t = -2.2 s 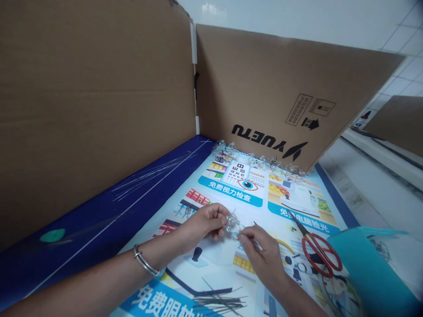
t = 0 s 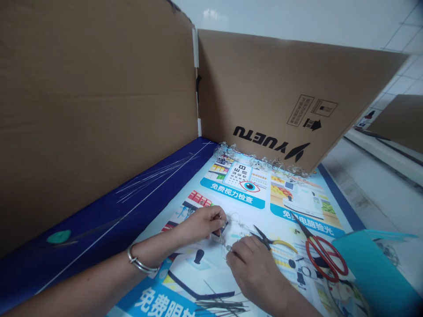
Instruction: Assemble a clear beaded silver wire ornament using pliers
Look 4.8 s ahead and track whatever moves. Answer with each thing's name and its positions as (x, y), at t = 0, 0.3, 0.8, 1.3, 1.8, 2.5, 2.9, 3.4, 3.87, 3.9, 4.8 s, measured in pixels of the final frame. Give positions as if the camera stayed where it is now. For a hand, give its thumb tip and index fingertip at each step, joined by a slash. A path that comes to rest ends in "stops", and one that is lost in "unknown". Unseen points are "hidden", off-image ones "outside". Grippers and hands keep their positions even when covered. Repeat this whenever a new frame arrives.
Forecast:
clear beaded silver wire ornament: (228, 235) (227, 236) (227, 237) (235, 237) (231, 241) (227, 241) (222, 243) stops
left hand: (226, 222)/(226, 224) (223, 221)/(225, 222) (217, 225)/(218, 219) (225, 248)/(243, 234) (221, 255)/(235, 230) (216, 246)/(228, 230) (211, 236)/(219, 231) (204, 242)/(216, 234) (204, 241)/(213, 240) (204, 241)/(213, 241) (206, 238)/(219, 234)
right hand: (235, 261)/(230, 262) (233, 264)/(228, 264) (232, 268)/(220, 259) (232, 267)/(227, 268) (232, 265)/(228, 273) (241, 247)/(237, 235) (237, 253)/(233, 234) (232, 254)/(233, 233) (231, 253)/(234, 232) (231, 253)/(234, 232) (237, 255)/(235, 231)

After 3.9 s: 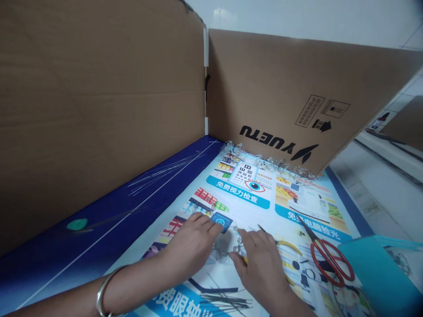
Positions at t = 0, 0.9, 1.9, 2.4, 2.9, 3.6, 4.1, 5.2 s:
clear beaded silver wire ornament: (227, 243) (228, 243) (228, 242) (229, 240) (232, 239) stops
left hand: (210, 237)/(219, 237) (212, 234)/(224, 231) (213, 232)/(226, 228) (214, 231)/(231, 223) (220, 236)/(230, 225) (219, 243)/(235, 223) (215, 236)/(232, 220) (216, 224)/(223, 226)
right hand: (236, 251)/(239, 230) (242, 253)/(240, 229) (245, 239)/(242, 231) (245, 237)/(242, 229) (246, 241)/(244, 228) (247, 249)/(242, 229) (245, 245)/(241, 230) (246, 246)/(243, 229)

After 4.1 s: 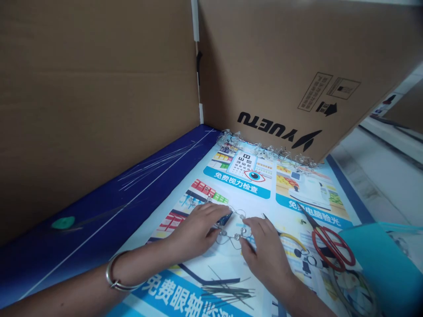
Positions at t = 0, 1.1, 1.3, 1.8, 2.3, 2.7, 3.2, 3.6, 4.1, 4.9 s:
left hand: (215, 228)/(233, 212) (215, 217)/(223, 218) (215, 217)/(224, 215) (222, 227)/(235, 218) (222, 227)/(235, 217) (223, 227)/(232, 214) (220, 230)/(233, 217) (225, 231)/(236, 211) (229, 240)/(237, 209) (228, 240)/(237, 212)
right hand: (247, 237)/(243, 222) (249, 238)/(244, 221) (251, 233)/(247, 217) (248, 229)/(244, 221) (249, 229)/(244, 220) (250, 229)/(245, 219) (242, 236)/(243, 218) (245, 235)/(244, 215) (242, 238)/(242, 210) (242, 237)/(245, 209)

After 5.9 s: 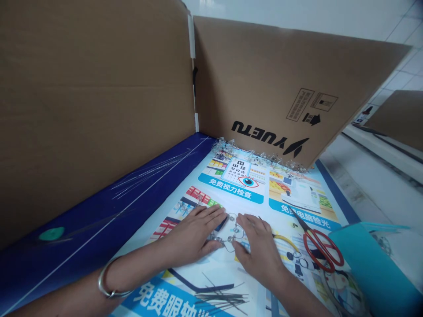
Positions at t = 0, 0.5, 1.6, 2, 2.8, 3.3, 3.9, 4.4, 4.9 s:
bunch of short cut wires: (221, 299) (221, 299) (221, 299) (221, 299) (221, 299) (211, 299) (209, 299) hidden hidden
left hand: (221, 244)/(230, 215) (221, 244)/(230, 215) (218, 246)/(228, 213) (219, 251)/(231, 218) (223, 245)/(231, 214) (214, 227)/(224, 212) (211, 227)/(222, 219) (212, 232)/(224, 228) (220, 294)/(235, 291)
right hand: (238, 241)/(238, 217) (238, 242)/(238, 216) (241, 241)/(238, 218) (242, 239)/(238, 222) (244, 233)/(239, 219) (222, 286)/(218, 283) (218, 295)/(220, 300) (229, 300)/(222, 299) (227, 313)/(220, 302)

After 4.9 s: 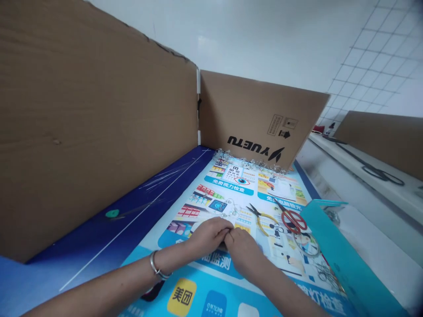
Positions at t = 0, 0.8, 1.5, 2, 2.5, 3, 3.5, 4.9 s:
left hand: (227, 229)/(234, 229) (223, 247)/(223, 252) (220, 245)/(221, 250) (221, 249)/(220, 254) (222, 252)/(222, 253) (221, 255)/(224, 256) (222, 255)/(223, 259) (222, 253)/(225, 255)
right hand: (230, 245)/(226, 241) (236, 249)/(233, 253) (234, 249)/(232, 253) (235, 251)/(233, 253) (232, 253)/(230, 254) (234, 257)/(234, 261) stops

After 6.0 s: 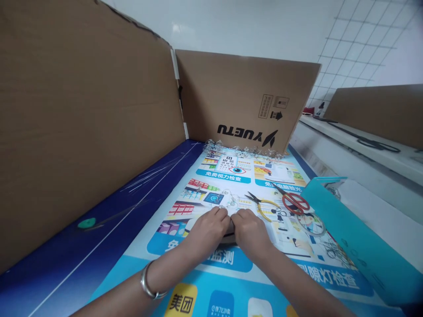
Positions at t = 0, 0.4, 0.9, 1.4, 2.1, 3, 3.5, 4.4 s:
single short thin wire: (230, 217) (229, 210) (229, 212) (229, 213) (229, 213) (226, 217) (227, 216) (221, 221)
left hand: (226, 224)/(227, 227) (222, 212)/(226, 216) (228, 213)/(226, 214) (229, 214)/(226, 216) (231, 215)/(227, 217) (226, 218)/(224, 219) (227, 215)/(224, 219) (218, 218)/(218, 221)
right hand: (238, 223)/(234, 225) (236, 213)/(230, 216) (232, 211)/(230, 212) (231, 210)/(232, 211) (231, 210)/(232, 212) (231, 217)/(227, 217) (232, 218)/(228, 218) (234, 252)/(235, 257)

